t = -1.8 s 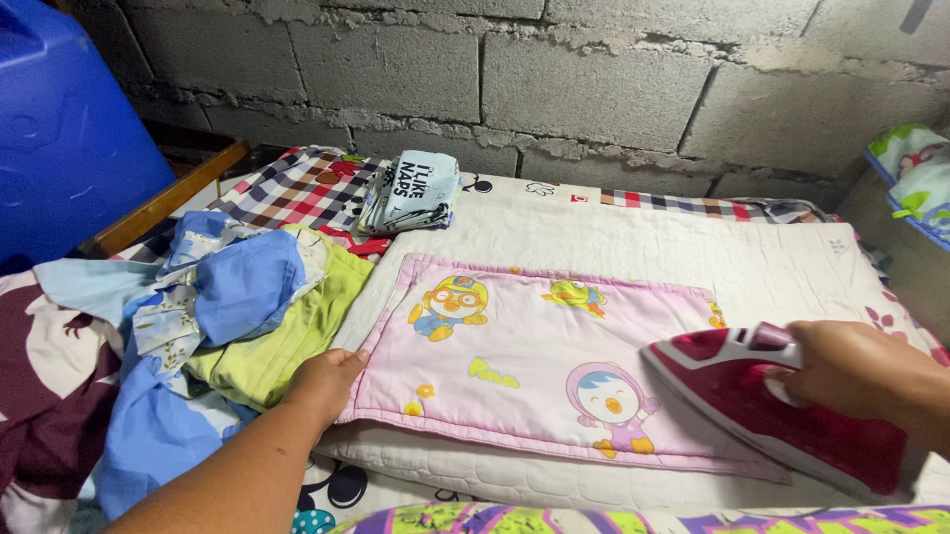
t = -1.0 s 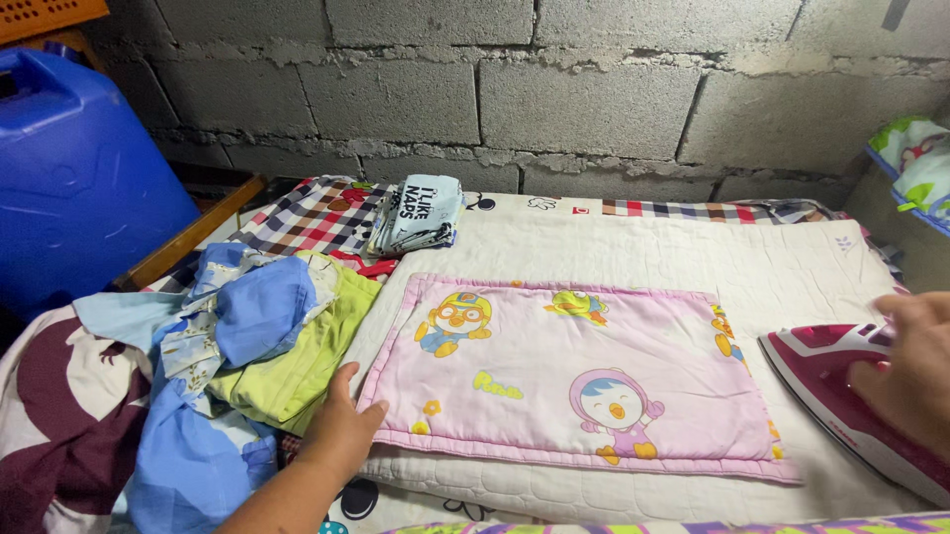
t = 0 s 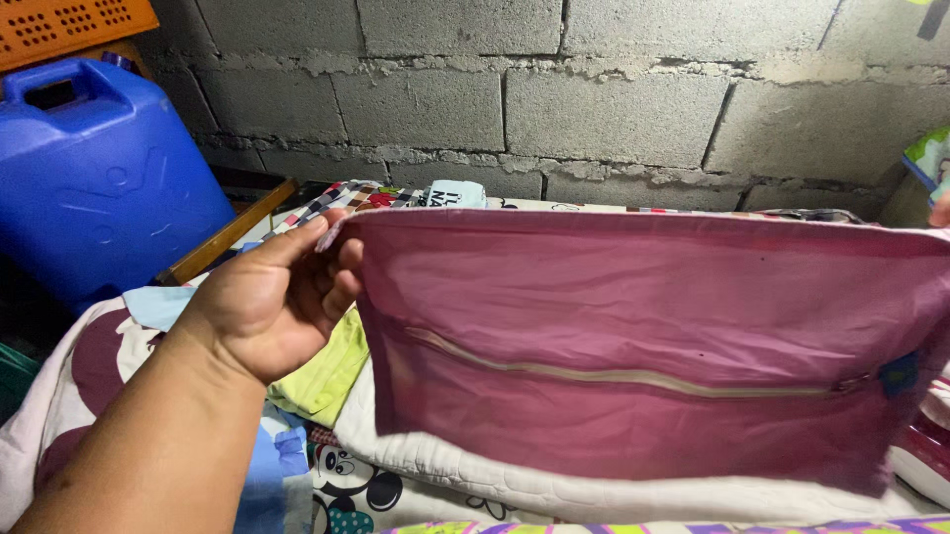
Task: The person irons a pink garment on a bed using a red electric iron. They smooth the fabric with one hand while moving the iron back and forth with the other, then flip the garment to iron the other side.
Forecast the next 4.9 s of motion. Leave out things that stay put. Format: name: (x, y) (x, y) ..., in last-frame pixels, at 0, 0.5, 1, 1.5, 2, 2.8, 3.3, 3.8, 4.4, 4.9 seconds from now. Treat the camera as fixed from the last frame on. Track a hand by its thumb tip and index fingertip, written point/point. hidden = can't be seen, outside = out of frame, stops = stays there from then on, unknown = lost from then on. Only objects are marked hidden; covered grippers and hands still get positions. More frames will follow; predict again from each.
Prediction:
pink zippered pillowcase with cartoon print: (638, 349) (610, 375) (600, 384) stops
red and white electric iron: (923, 442) (923, 442) (923, 442) (923, 442) (923, 442) (910, 405) (805, 477) (852, 449) (917, 527) (756, 466)
left hand: (311, 225)/(329, 221) (455, 316)/(436, 299) (425, 401)/(411, 408) (441, 423)/(417, 379) (483, 473)/(473, 412) (452, 436)/(440, 407) (431, 440)/(430, 420) (430, 445)/(429, 423) stops
right hand: (906, 283)/(896, 272) (771, 301)/(782, 284) (819, 451)/(823, 428) (704, 420)/(699, 398) (785, 387)/(791, 390) (862, 369)/(878, 347) (703, 409)/(701, 354) (807, 400)/(797, 347) (738, 396)/(739, 339) (673, 386)/(674, 345)

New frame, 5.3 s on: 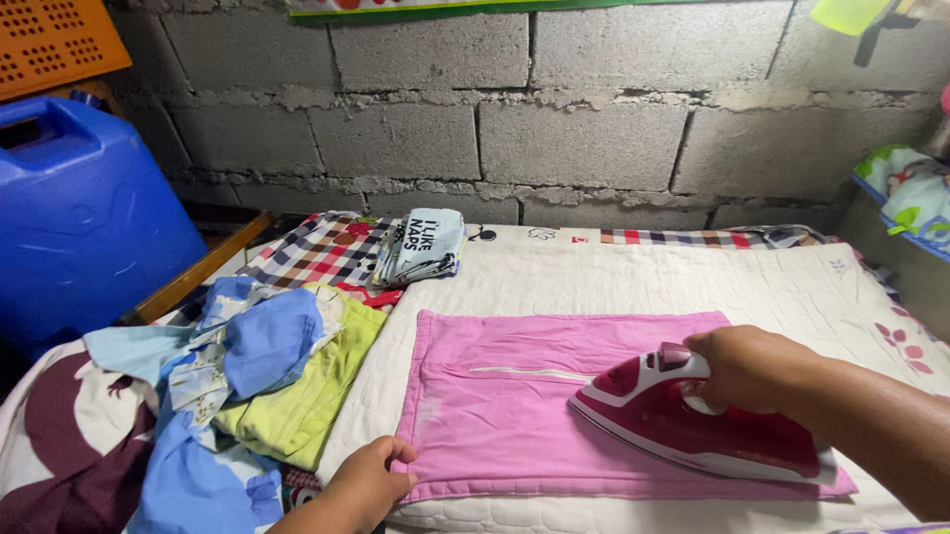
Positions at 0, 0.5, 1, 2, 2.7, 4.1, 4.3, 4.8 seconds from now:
red and white electric iron: (695, 417) (766, 422) (749, 423) (667, 429) (734, 423) (677, 423) (735, 412) (743, 415)
left hand: (415, 482)/(410, 461) (412, 482)/(406, 461) (407, 456)/(393, 449) (410, 439)/(405, 460) stops
right hand: (693, 399)/(685, 348) (772, 404)/(765, 350) (768, 402)/(786, 372) (711, 394)/(704, 360) (760, 402)/(786, 368) (698, 399)/(727, 370) (753, 393)/(783, 360) (761, 396)/(793, 364)

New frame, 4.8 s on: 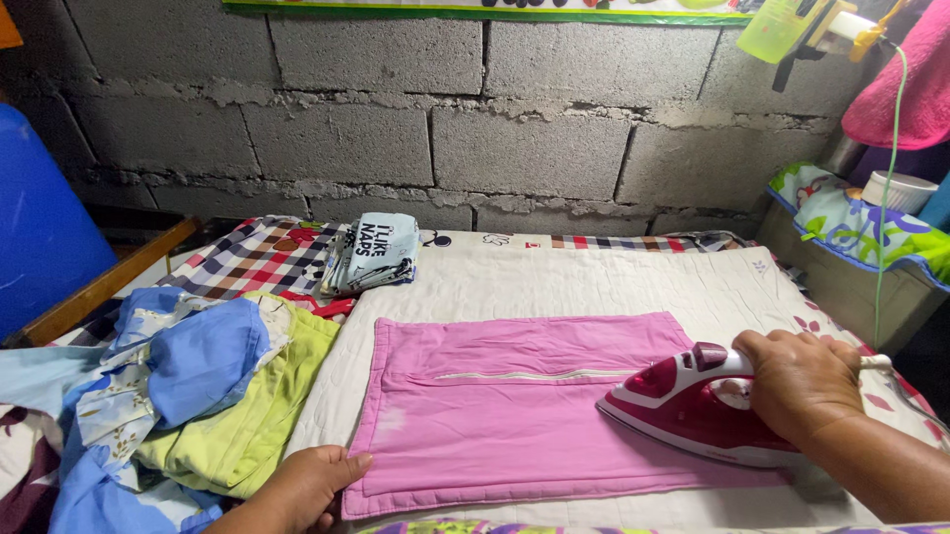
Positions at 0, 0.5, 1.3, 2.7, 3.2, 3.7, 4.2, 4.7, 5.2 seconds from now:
red and white electric iron: (712, 408) (626, 415) (671, 411) (595, 422) (664, 415) (699, 418) (635, 419) (585, 425) (646, 420)
right hand: (713, 390)/(738, 359) (620, 397)/(647, 363) (673, 391)/(692, 365) (594, 406)/(619, 369) (663, 394)/(685, 366) (700, 399)/(724, 371) (628, 403)/(655, 372) (583, 409)/(597, 369) (649, 398)/(658, 373)

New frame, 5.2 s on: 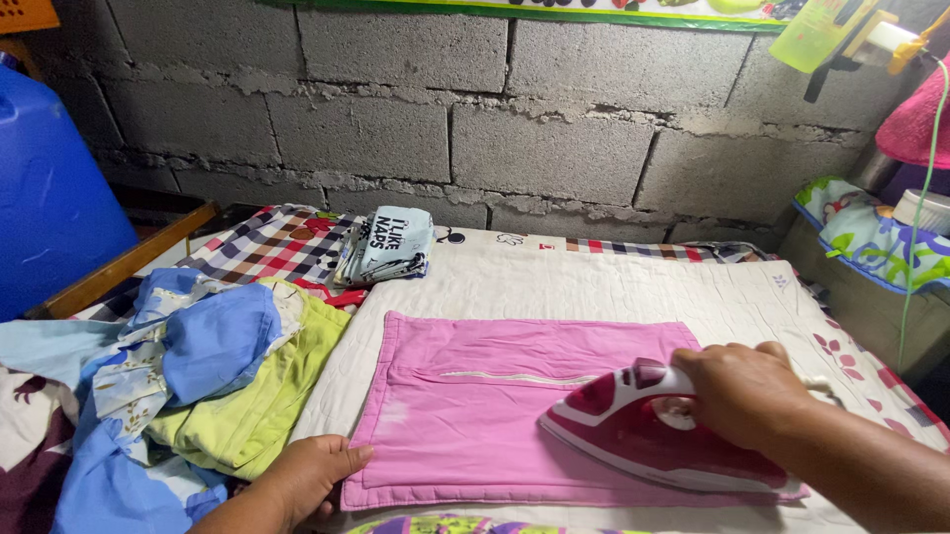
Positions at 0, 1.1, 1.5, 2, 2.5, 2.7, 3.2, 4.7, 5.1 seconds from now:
red and white electric iron: (662, 430) (616, 437) (538, 437) (556, 434) (654, 431) (656, 433) (576, 437) (609, 429) (573, 429)
left hand: (371, 451)/(363, 473) (368, 452)/(361, 472) (364, 452)/(361, 468) (365, 452)/(358, 472) (367, 449)/(359, 469) (366, 449)/(361, 468) (366, 451)/(362, 470) (357, 486)/(336, 453) (350, 487)/(332, 457)
right hand: (667, 409)/(677, 384) (610, 429)/(617, 398) (533, 424)/(549, 387) (552, 417)/(561, 375) (644, 412)/(656, 375) (650, 418)/(662, 385) (564, 428)/(583, 391) (599, 411)/(613, 377) (565, 418)/(580, 380)

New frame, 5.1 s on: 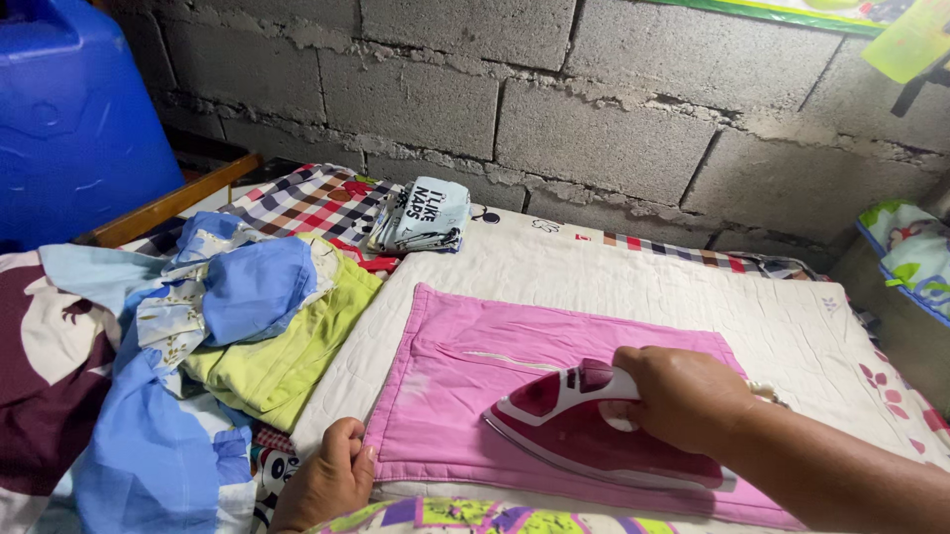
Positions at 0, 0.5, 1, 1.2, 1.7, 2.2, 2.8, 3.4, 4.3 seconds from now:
red and white electric iron: (609, 427) (506, 416) (472, 412) (491, 413) (600, 427) (583, 422) (503, 391) (527, 400) (609, 430)
left hand: (372, 454)/(356, 422) (367, 453)/(352, 423) (360, 463)/(370, 417) (362, 466)/(377, 421) stops
right hand: (602, 415)/(620, 378) (505, 405)/(528, 369) (480, 402)/(496, 368) (492, 403)/(513, 370) (597, 406)/(621, 382) (584, 398)/(602, 376) (522, 357)/(528, 339) (534, 370)/(550, 349) (606, 421)/(619, 380)

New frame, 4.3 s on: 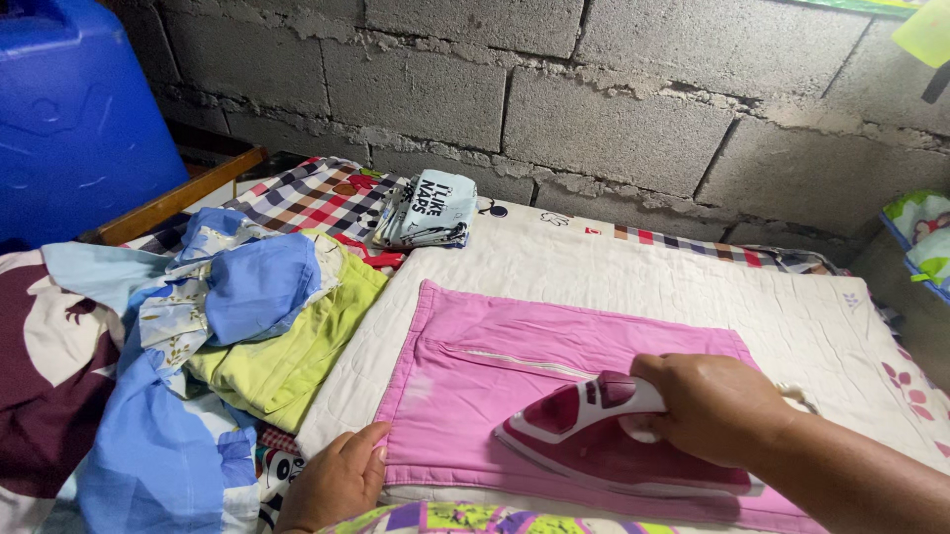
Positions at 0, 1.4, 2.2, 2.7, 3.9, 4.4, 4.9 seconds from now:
red and white electric iron: (626, 438) (583, 427) (601, 424) (533, 395) (652, 431) (560, 413) (512, 407)
left hand: (381, 454)/(386, 419) (378, 455)/(381, 422) (443, 495)/(443, 443) (445, 498)/(444, 445) (402, 479)/(419, 440) (400, 471)/(411, 439) (402, 480)/(409, 439)
right hand: (623, 428)/(637, 384) (578, 406)/(598, 372) (596, 402)/(618, 373) (542, 364)/(559, 345) (643, 406)/(673, 383) (555, 388)/(579, 358) (508, 389)/(536, 357)

